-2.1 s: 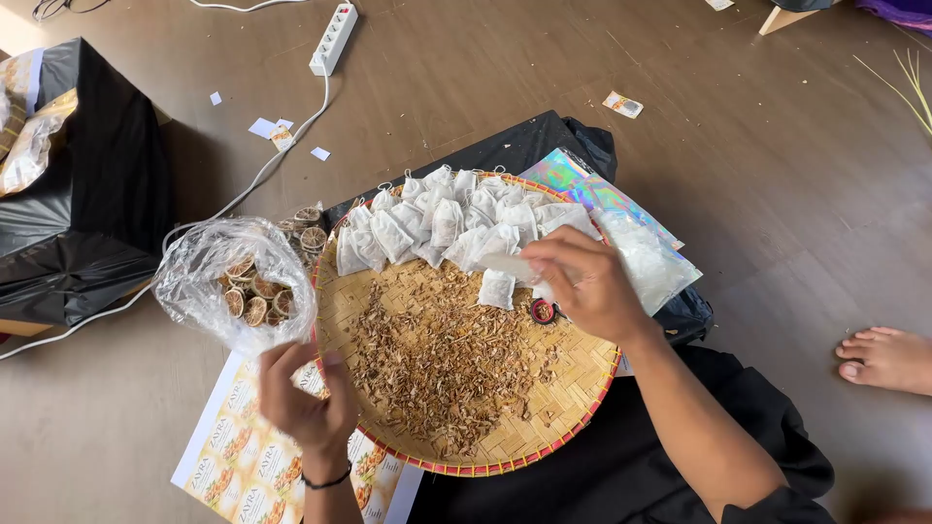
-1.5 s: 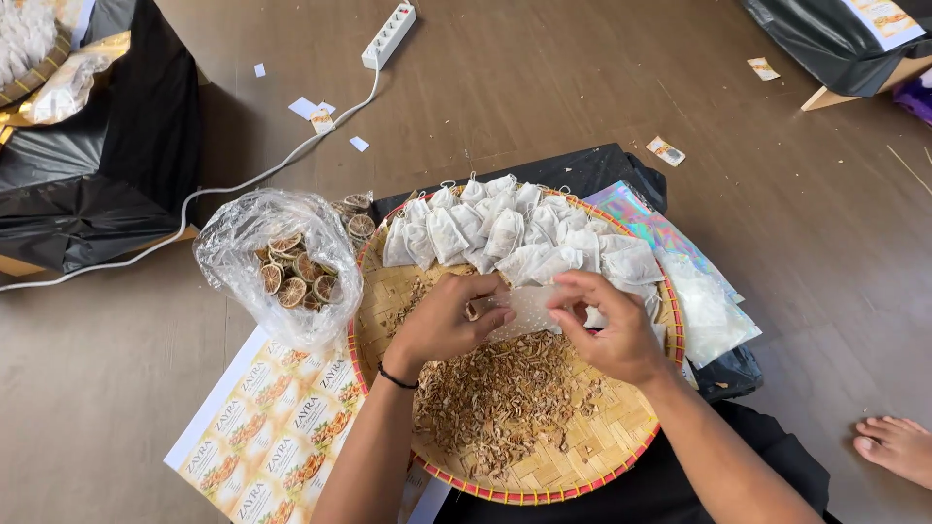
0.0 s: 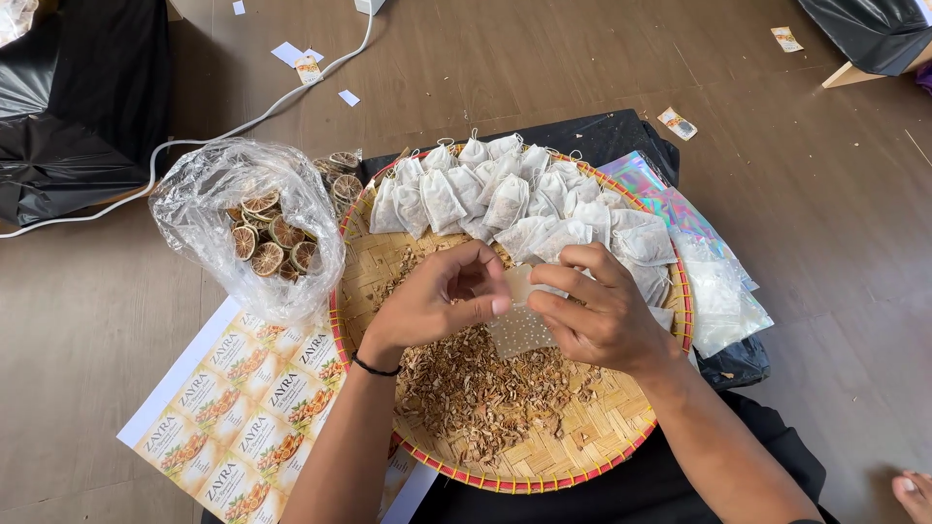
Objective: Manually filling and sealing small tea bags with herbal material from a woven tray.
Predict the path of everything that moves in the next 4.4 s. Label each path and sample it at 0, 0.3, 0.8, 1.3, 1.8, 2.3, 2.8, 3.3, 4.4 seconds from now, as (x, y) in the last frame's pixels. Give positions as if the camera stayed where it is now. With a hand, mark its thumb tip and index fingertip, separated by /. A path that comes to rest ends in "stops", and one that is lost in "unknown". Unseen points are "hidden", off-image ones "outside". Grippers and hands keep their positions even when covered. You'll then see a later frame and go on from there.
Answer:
small clear dotted plastic pouch: (520, 320) (510, 330) (501, 300) (501, 293) (510, 297) (508, 296) (509, 302) (517, 301) (508, 292)
left hand: (507, 303)/(505, 286) (511, 377)/(553, 296) (494, 337)/(530, 306) (511, 323)/(535, 285) (504, 334)/(531, 288) (506, 329)/(523, 278) (517, 338)/(523, 296) (512, 342)/(535, 290) (504, 327)/(522, 290)
right hand: (542, 292)/(525, 304) (533, 315)/(521, 318) (526, 318)/(526, 326) (515, 307)/(505, 282) (520, 311)/(508, 318) (522, 308)/(510, 314) (521, 315)/(533, 326) (523, 328)/(536, 337) (569, 262)/(578, 249)

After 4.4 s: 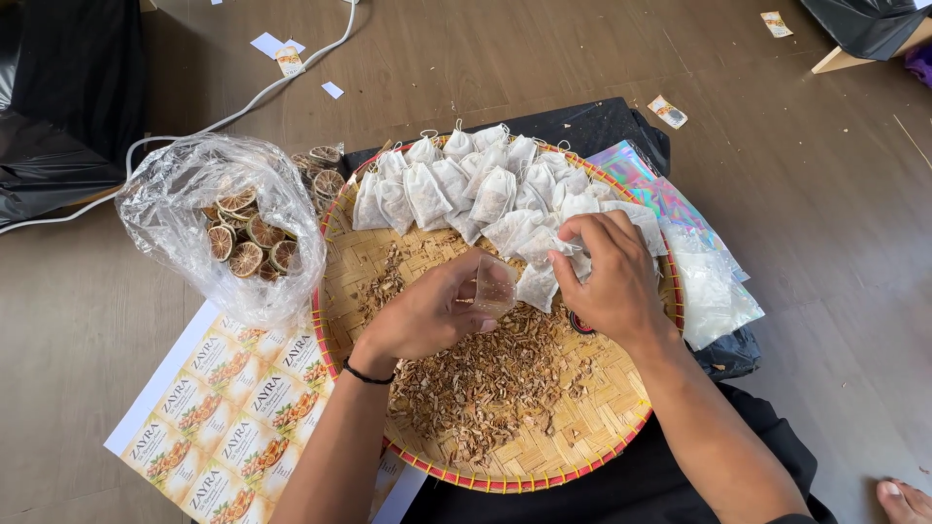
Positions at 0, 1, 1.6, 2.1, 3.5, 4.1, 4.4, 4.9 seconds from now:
filled white tea bag: (550, 246) (511, 296) (505, 299) (507, 292) (506, 299) (512, 299) (511, 300) (503, 313)
left hand: (490, 325)/(508, 286) (499, 328)/(517, 290) (488, 314)/(501, 284) (493, 315)/(501, 286) (506, 327)/(507, 280) (196, 204)/(194, 209) (260, 244)/(243, 227) (273, 266)/(266, 261)
right hand: (557, 255)/(566, 242) (519, 296)/(515, 305) (523, 299)/(506, 277) (532, 274)/(527, 284) (511, 307)/(492, 297) (520, 305)/(505, 306) stops

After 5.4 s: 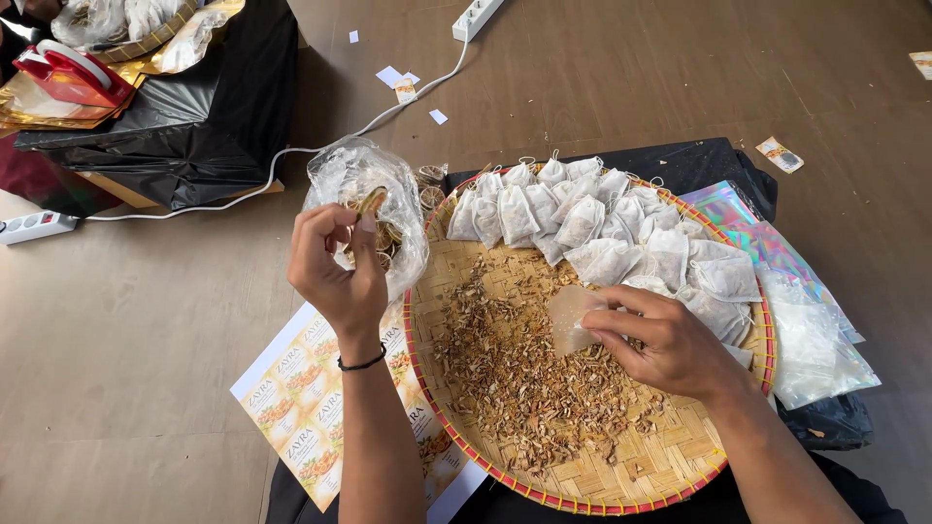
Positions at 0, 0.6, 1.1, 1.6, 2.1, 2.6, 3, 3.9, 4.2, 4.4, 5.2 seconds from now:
small clear dotted plastic pouch: (575, 319) (574, 318) (577, 323) (577, 327) (579, 329) (577, 332) (584, 313) (587, 311) (591, 307) (590, 303) (590, 299)
filled white tea bag: (585, 327) (589, 320) (602, 310) (613, 309) (612, 309) (612, 308) (612, 307) (611, 314) (611, 306) (613, 305) (603, 303)
dried citrus slice: (371, 202) (575, 299) (577, 299) (585, 307) (587, 313) (583, 315) hidden hidden hidden (576, 302) (575, 305)
left hand: (365, 208)/(360, 216) (565, 299)/(560, 300) (569, 303)/(570, 302) (576, 305)/(579, 308) (580, 307)/(585, 311) (578, 315)/(576, 313) (581, 310)/(573, 317) (572, 303)/(569, 317) (573, 303)/(576, 318) (579, 316)/(587, 324) (575, 328)/(567, 306)
right hand: (599, 330)/(579, 331) (601, 323)/(584, 328) (599, 324)/(585, 332) (598, 320)/(587, 327) (600, 324)/(588, 327) (594, 335)/(585, 327) (602, 325)/(593, 335) (598, 317)/(588, 321) (600, 317)/(592, 321) (599, 315)/(595, 310) (597, 322)/(582, 307)

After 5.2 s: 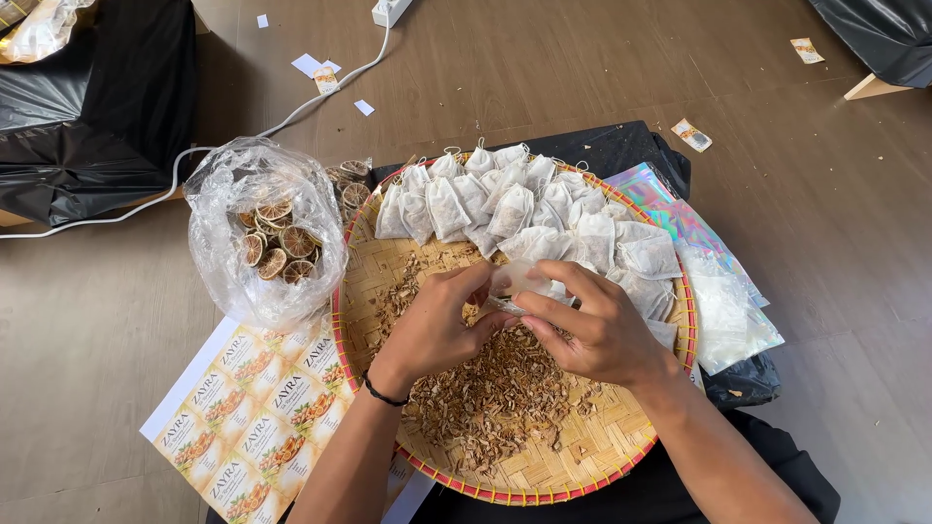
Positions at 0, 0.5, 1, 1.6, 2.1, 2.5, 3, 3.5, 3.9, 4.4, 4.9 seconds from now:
small clear dotted plastic pouch: (520, 291) (522, 298) (522, 308) (524, 326) (519, 326) (519, 322) (523, 317) (520, 320) (498, 318) (452, 320) (413, 322)
filled white tea bag: (533, 294) (534, 298) (530, 311) (525, 326) (519, 326) (519, 324) (523, 320) (520, 320) (499, 318) (453, 320) (414, 322)
left hand: (508, 321)/(499, 300) (514, 318)/(506, 308) (517, 324)/(511, 319) (511, 303)/(529, 292) (489, 303)/(515, 297) (485, 301)/(507, 302) (507, 315)/(510, 304) (498, 308)/(507, 304) (438, 268)/(441, 252) (395, 242)/(395, 226) (395, 239)/(389, 220)
right hand: (527, 314)/(511, 301) (526, 318)/(512, 300) (543, 311)/(529, 283) (546, 302)/(530, 288) (551, 300)/(527, 302) (551, 318)/(527, 308) (540, 310)/(527, 305) (536, 326)/(525, 310) (518, 330)/(503, 324) (426, 315)/(422, 322) (393, 319)/(396, 316)

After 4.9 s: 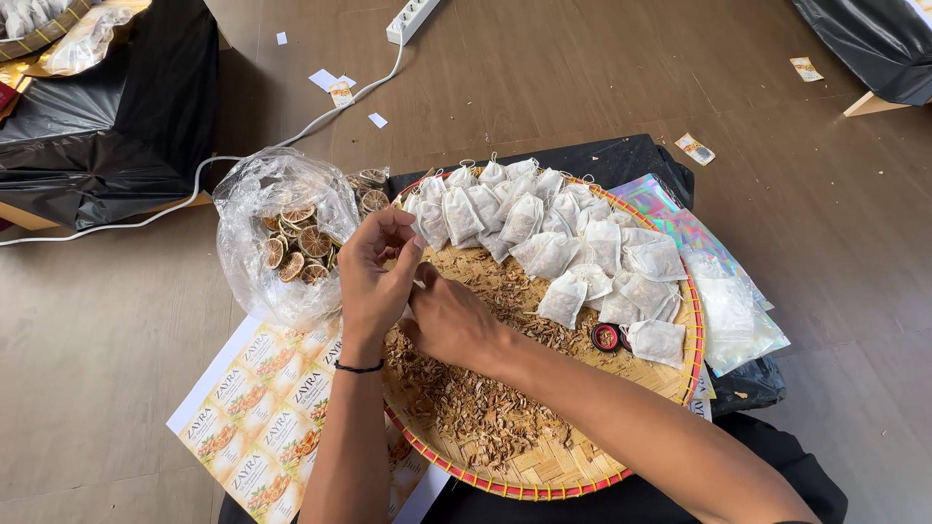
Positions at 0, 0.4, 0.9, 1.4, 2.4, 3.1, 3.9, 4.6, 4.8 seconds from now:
small clear dotted plastic pouch: (431, 320) (406, 321) (406, 327) (418, 322) hidden hidden hidden hidden hidden
filled white tea bag: (431, 319) (406, 321) (406, 327) (416, 323) hidden hidden hidden hidden hidden
small clear dotted plastic pouch: hidden hidden hidden hidden hidden (726, 288) (764, 257) (620, 276) (567, 294)
left hand: (418, 239)/(413, 221) (413, 232)/(409, 217) (413, 239)/(411, 225) (428, 241)/(422, 230) (479, 315)/(483, 290) (487, 309)/(481, 286) (493, 308)/(489, 287) (494, 325)/(499, 291) (498, 334)/(502, 298)
right hand: (412, 317)/(415, 314) (423, 320)/(415, 305) (421, 320)/(413, 298) (442, 315)/(438, 295) (739, 286)/(751, 267) (735, 284)/(735, 277) (789, 256)/(794, 248) (655, 294)/(655, 239) (597, 316)/(593, 274)

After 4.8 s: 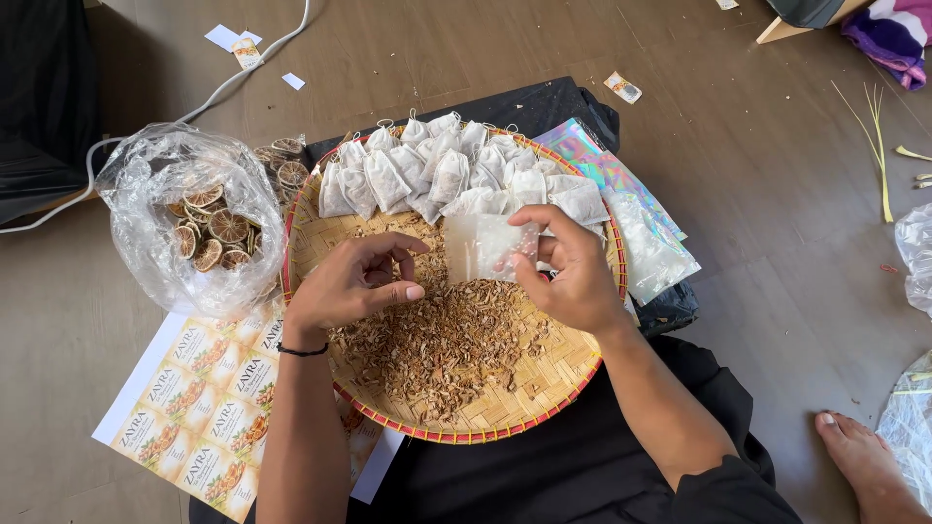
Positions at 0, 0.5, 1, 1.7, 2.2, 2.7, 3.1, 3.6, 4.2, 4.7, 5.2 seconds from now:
small clear dotted plastic pouch: (488, 247) (405, 243) (434, 282) (435, 280) (432, 286) (429, 276) (428, 276) (431, 294) (427, 293) (431, 278) (424, 285)
left hand: (424, 295)/(427, 259) (399, 259)/(397, 267) (423, 287)/(419, 304) (416, 276)/(409, 307) (421, 266)/(391, 308) (412, 256)/(387, 299) (410, 258)/(382, 300) (430, 345)/(456, 264) (424, 345)/(453, 276) (428, 335)/(445, 271) (412, 326)/(452, 260)
right hand: (518, 264)/(509, 225) (443, 272)/(444, 254) (450, 283)/(427, 260) (449, 283)/(434, 267) (455, 280)/(446, 284) (461, 269)/(443, 282) (457, 265)/(441, 270) (449, 278)/(444, 286) (444, 281)/(444, 288) (447, 272)/(439, 272) (439, 279)/(429, 290)

